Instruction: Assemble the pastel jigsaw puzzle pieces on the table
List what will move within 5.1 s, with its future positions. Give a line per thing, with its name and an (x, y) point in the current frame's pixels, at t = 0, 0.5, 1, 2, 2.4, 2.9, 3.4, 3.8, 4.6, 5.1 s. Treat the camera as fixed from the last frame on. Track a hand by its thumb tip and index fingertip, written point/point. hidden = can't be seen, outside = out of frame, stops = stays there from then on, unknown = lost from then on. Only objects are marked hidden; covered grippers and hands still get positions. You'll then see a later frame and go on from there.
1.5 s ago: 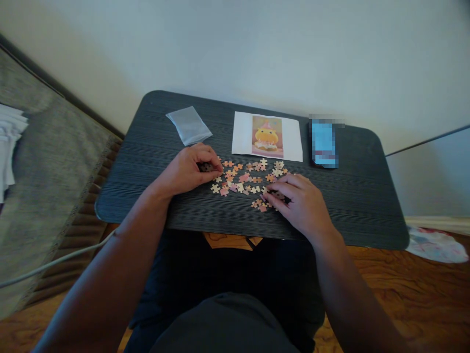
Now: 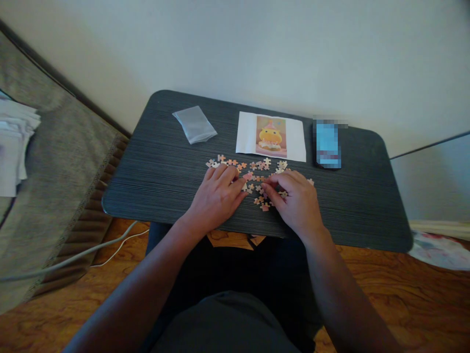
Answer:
left hand: (245, 190)/(249, 181) (244, 190)/(244, 193) (244, 189)/(243, 191) (262, 190)/(262, 172) (251, 183)/(255, 171) (217, 198)/(226, 184) (213, 191)/(220, 185) (214, 184)/(212, 190) (226, 179)/(220, 181) (220, 180)/(217, 185)
right hand: (265, 186)/(264, 188) (284, 182)/(284, 185) (268, 168)/(263, 166) (276, 168)/(275, 169) (290, 166)/(285, 166) (292, 163)/(286, 163) (295, 162)/(288, 162) stops

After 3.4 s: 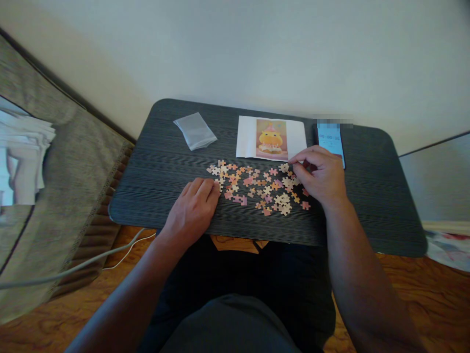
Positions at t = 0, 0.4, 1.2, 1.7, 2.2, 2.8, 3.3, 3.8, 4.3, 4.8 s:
left hand: (214, 196)/(222, 190) (215, 189)/(213, 195) (227, 184)/(221, 186) (221, 184)/(219, 190) (223, 182)/(224, 187) (227, 169)/(220, 170) (224, 166)/(219, 175) (217, 163)/(217, 164) (218, 173)/(219, 172) (216, 166)/(214, 171)

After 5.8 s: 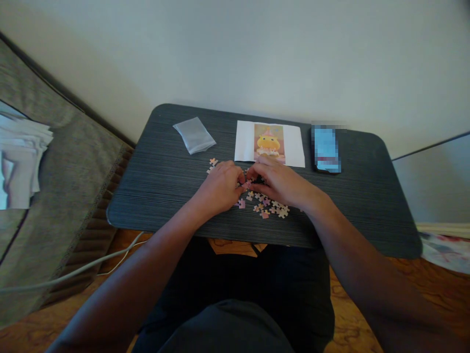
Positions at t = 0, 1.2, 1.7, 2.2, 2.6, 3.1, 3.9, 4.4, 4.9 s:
peach-pink puzzle piece: (248, 183) (262, 171) (257, 173) (242, 161) (240, 164) (240, 164) (245, 169) stops
left hand: (245, 185)/(242, 186) (245, 185)/(246, 184) (262, 176)/(260, 173) (242, 162)/(242, 161) (241, 162)/(241, 160) (241, 160)/(239, 155) (247, 169)/(244, 161) stops
right hand: (246, 188)/(250, 184) (261, 175)/(262, 171) (261, 174)/(263, 168) (273, 166)/(274, 165) (247, 177)/(249, 170) (249, 176)/(254, 174) (251, 172)/(256, 160) stops

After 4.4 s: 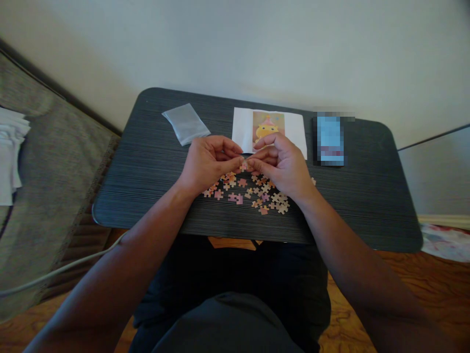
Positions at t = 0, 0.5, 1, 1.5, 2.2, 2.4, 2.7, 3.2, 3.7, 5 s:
pink puzzle piece: hidden hidden hidden hidden hidden hidden hidden hidden (270, 170) (257, 160)
left hand: (246, 163)/(242, 155) (246, 162)/(241, 153) (258, 161)/(249, 157) (256, 159)/(248, 160) (255, 158)/(245, 160) (257, 157)/(245, 161) (251, 156)/(244, 157) (247, 152)/(242, 154) (247, 153)/(244, 154) (255, 160)/(249, 161)
right hand: (248, 165)/(258, 151) (248, 165)/(258, 151) (251, 161)/(259, 150) (254, 159)/(261, 149) (250, 163)/(259, 153) (250, 160)/(257, 153) (250, 157)/(255, 150) (250, 162)/(252, 155) (269, 172)/(269, 167) (259, 159)/(262, 154)

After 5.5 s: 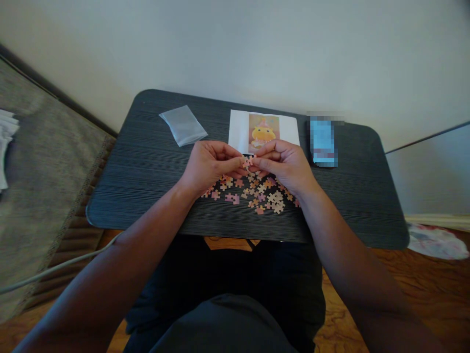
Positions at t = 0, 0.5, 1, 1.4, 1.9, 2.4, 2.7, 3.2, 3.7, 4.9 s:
right hand: (253, 162)/(257, 158) (250, 162)/(256, 158) (249, 162)/(257, 160) (250, 162)/(257, 160) (249, 165)/(251, 159) (246, 166)/(248, 163) (246, 166)/(247, 165) (247, 163)/(247, 166) (250, 157)/(251, 160) (264, 177)/(258, 174)

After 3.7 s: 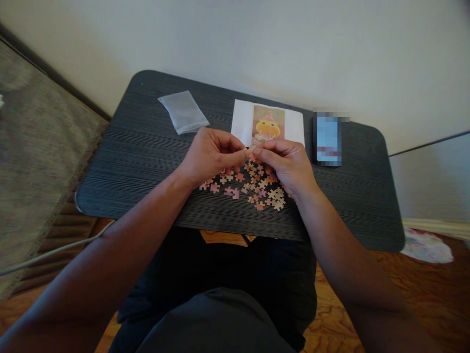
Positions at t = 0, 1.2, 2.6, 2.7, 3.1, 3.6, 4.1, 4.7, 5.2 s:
peach-pink puzzle piece: (248, 154) (255, 156) (255, 163) stops
pink puzzle piece: (252, 156) (257, 158) (257, 166) stops
left hand: (263, 157)/(247, 159) (254, 159)/(248, 162) (252, 162)/(250, 158) (251, 161)/(253, 160) (249, 170)/(258, 169) (244, 176)/(259, 169) (242, 178)/(259, 170) (242, 177)/(251, 179) (243, 175)/(247, 181)
right hand: (253, 150)/(253, 153) (265, 172)/(260, 168) (259, 169)/(256, 163) (259, 168)/(257, 162) (270, 173)/(263, 174) (276, 176)/(266, 178) (288, 160)/(279, 161) (275, 163)/(274, 160) (276, 165)/(274, 162)

